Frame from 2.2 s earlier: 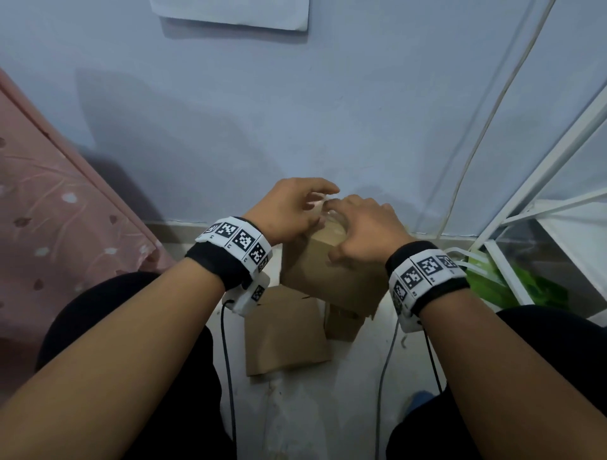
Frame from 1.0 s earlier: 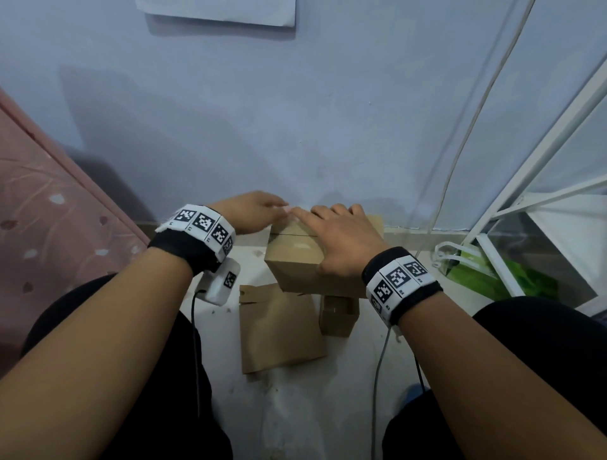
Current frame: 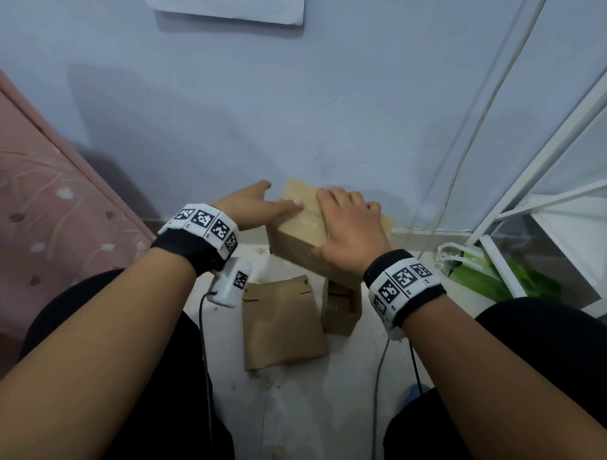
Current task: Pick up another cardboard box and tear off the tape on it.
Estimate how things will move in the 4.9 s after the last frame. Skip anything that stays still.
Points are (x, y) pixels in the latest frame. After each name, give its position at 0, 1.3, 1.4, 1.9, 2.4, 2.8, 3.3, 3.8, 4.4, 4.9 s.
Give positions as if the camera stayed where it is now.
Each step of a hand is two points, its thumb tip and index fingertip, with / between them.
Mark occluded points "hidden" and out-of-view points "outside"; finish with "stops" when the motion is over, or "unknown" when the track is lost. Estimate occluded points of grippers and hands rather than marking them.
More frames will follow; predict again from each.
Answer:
brown cardboard box with notched flap: (321, 233) (325, 208) (323, 193) (323, 188) (316, 165) (339, 159) (323, 162) (340, 167) (332, 183) (326, 190)
small piece of clear tape: hidden hidden hidden hidden (310, 177) (309, 183) (307, 191) hidden hidden (291, 187)
left hand: (302, 201)/(271, 189) (313, 184)/(311, 172) (311, 181)/(309, 167) (307, 176)/(306, 183) (316, 192)/(285, 140) (328, 217)/(308, 135) (318, 200)/(285, 139) (308, 198)/(307, 143) (297, 188)/(304, 154) (305, 190)/(284, 165)
right hand: (307, 252)/(318, 196) (348, 208)/(347, 166) (350, 207)/(348, 163) (356, 205)/(349, 166) (321, 198)/(344, 168) (346, 183)/(358, 171) (329, 194)/(351, 168) (347, 178)/(364, 178) (347, 179)/(373, 198) (343, 199)/(362, 202)

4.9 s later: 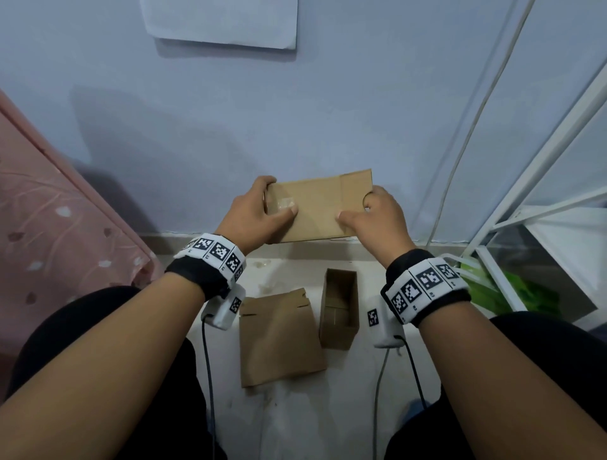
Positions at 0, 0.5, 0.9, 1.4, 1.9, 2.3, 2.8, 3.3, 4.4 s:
brown cardboard box with notched flap: (319, 206) (321, 209) (322, 208) (321, 208) (323, 207) (325, 206) (326, 205) (326, 207) (312, 235)
left hand: (298, 207)/(278, 182) (285, 198)/(274, 179) (288, 192)/(281, 175) (279, 183)/(276, 174) (273, 180)/(272, 165) (272, 183)/(280, 185) (267, 183)/(280, 181) (270, 177)/(275, 196) (285, 211)/(280, 218)
right hand: (335, 214)/(354, 217) (328, 216)/(355, 218) (330, 213)/(358, 216) (324, 212)/(360, 215) (329, 211)/(373, 216) (333, 211)/(375, 216) (334, 213)/(377, 217) (341, 213)/(366, 226) (311, 260)/(327, 208)

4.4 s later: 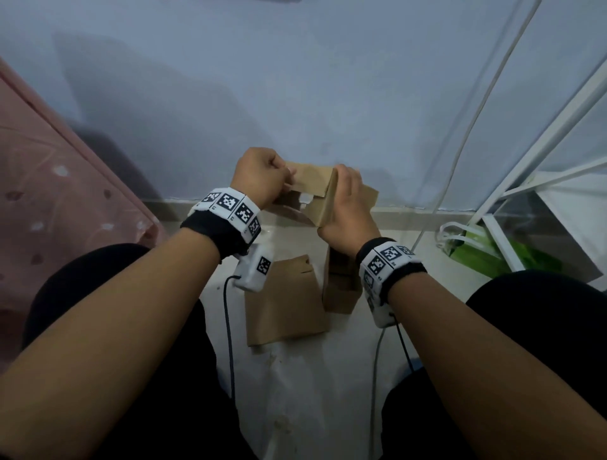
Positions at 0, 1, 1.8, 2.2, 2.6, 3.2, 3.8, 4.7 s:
brown cardboard box with notched flap: (318, 196) (298, 207) (312, 208) (327, 213) (319, 226) (320, 221) (313, 197) (279, 230)
left hand: (290, 171)/(285, 178) (280, 188)/(248, 194) (252, 186)/(266, 176) (262, 200)/(287, 192) (259, 189)/(280, 178) (250, 179)/(270, 174) (292, 162)/(265, 184) (280, 209)/(271, 213)
right hand: (317, 223)/(334, 168) (338, 236)/(349, 178) (333, 216)/(359, 197) (348, 231)/(371, 207) (374, 245)/(367, 234) (376, 240)/(371, 229) (369, 227)/(364, 204) (312, 221)/(322, 196)

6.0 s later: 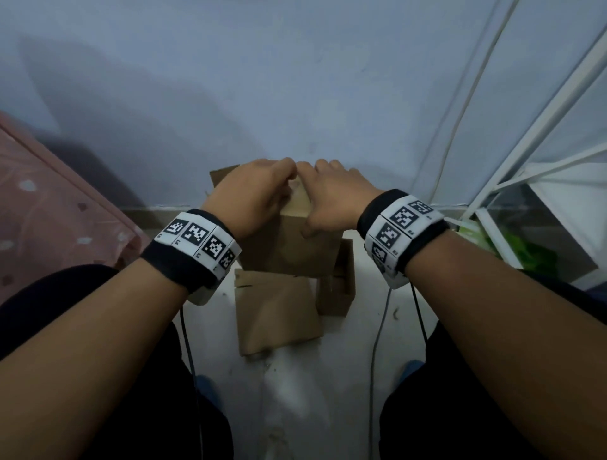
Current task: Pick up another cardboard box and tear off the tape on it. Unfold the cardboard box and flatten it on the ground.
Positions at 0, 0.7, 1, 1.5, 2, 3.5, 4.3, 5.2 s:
brown cardboard box with notched flap: (286, 230) (287, 192) (230, 181) (255, 230) (172, 326) stops
small piece of clear tape: hidden (211, 142) hidden hidden hidden hidden (278, 198) hidden
left hand: (288, 188)/(287, 183) (220, 147)/(225, 132) (256, 140)/(217, 120) (260, 151)/(199, 152) (277, 201)/(268, 183) (282, 155)/(276, 153) (278, 207)/(280, 202) (266, 183)/(271, 182)
right hand: (304, 233)/(301, 182) (325, 222)/(321, 173) (299, 225)/(300, 154) (287, 248)/(287, 188) (290, 220)/(291, 198) (357, 208)/(358, 211) (287, 192)/(302, 199) (332, 209)/(316, 196)

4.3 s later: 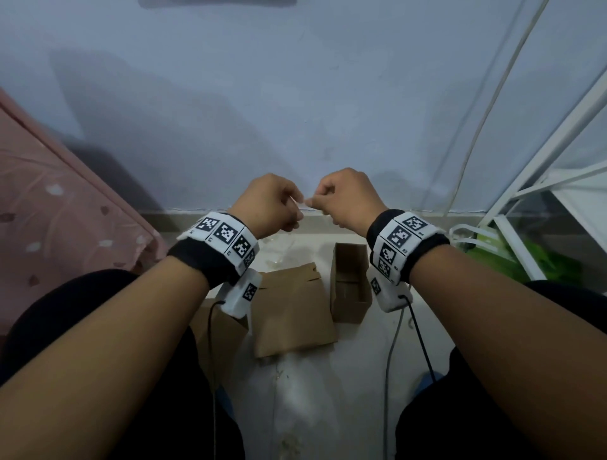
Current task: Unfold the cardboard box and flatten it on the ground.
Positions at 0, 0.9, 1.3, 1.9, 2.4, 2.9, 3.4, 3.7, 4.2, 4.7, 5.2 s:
small piece of clear tape: (297, 204) hidden hidden (301, 201) (326, 179) (292, 185) (309, 180) (309, 180) (299, 181) (306, 180) (305, 179)
left hand: (296, 214)/(299, 208) (285, 190)/(291, 188) (306, 182)/(302, 187) (271, 198)/(275, 194) (308, 216)/(307, 215) (302, 191)/(294, 180) (302, 181)/(308, 187) (308, 181)/(311, 161) (297, 178)/(298, 180) (301, 175)/(299, 177) (295, 175)/(300, 202)
right hand: (306, 198)/(320, 205) (351, 215)/(334, 203) (293, 225)/(282, 175) (302, 208)/(300, 207) (311, 183)/(309, 186) (299, 185)/(285, 197) (313, 181)/(295, 172) (319, 180)/(316, 172) (313, 188)/(305, 180) (315, 178)/(302, 175) (297, 187)/(310, 200)

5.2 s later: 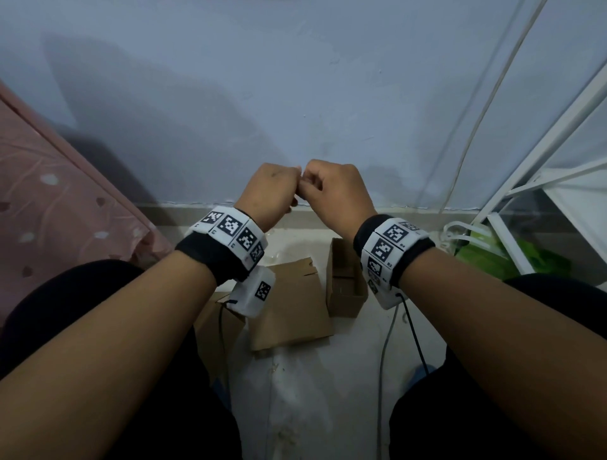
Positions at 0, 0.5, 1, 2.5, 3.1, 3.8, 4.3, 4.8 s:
brown cardboard box with notched flap: (218, 334) (218, 334) (218, 334) (218, 334) (218, 334) (218, 334) (186, 332) (197, 332)
small piece of clear tape: (305, 172) (304, 170) (287, 169) hidden hidden hidden hidden hidden
left hand: (295, 168)/(300, 195) (292, 168)/(290, 164) (279, 169)/(278, 157) (285, 178)/(274, 165) (287, 176)/(276, 165) (277, 197)/(277, 206) (242, 329)/(236, 312) (226, 301)/(225, 297)
right hand: (297, 180)/(310, 193) (309, 174)/(301, 159) (309, 180)/(303, 158) (292, 216)/(286, 183) (311, 176)/(293, 170) (302, 203)/(293, 210) (289, 334)/(280, 333) (270, 311)/(260, 302)

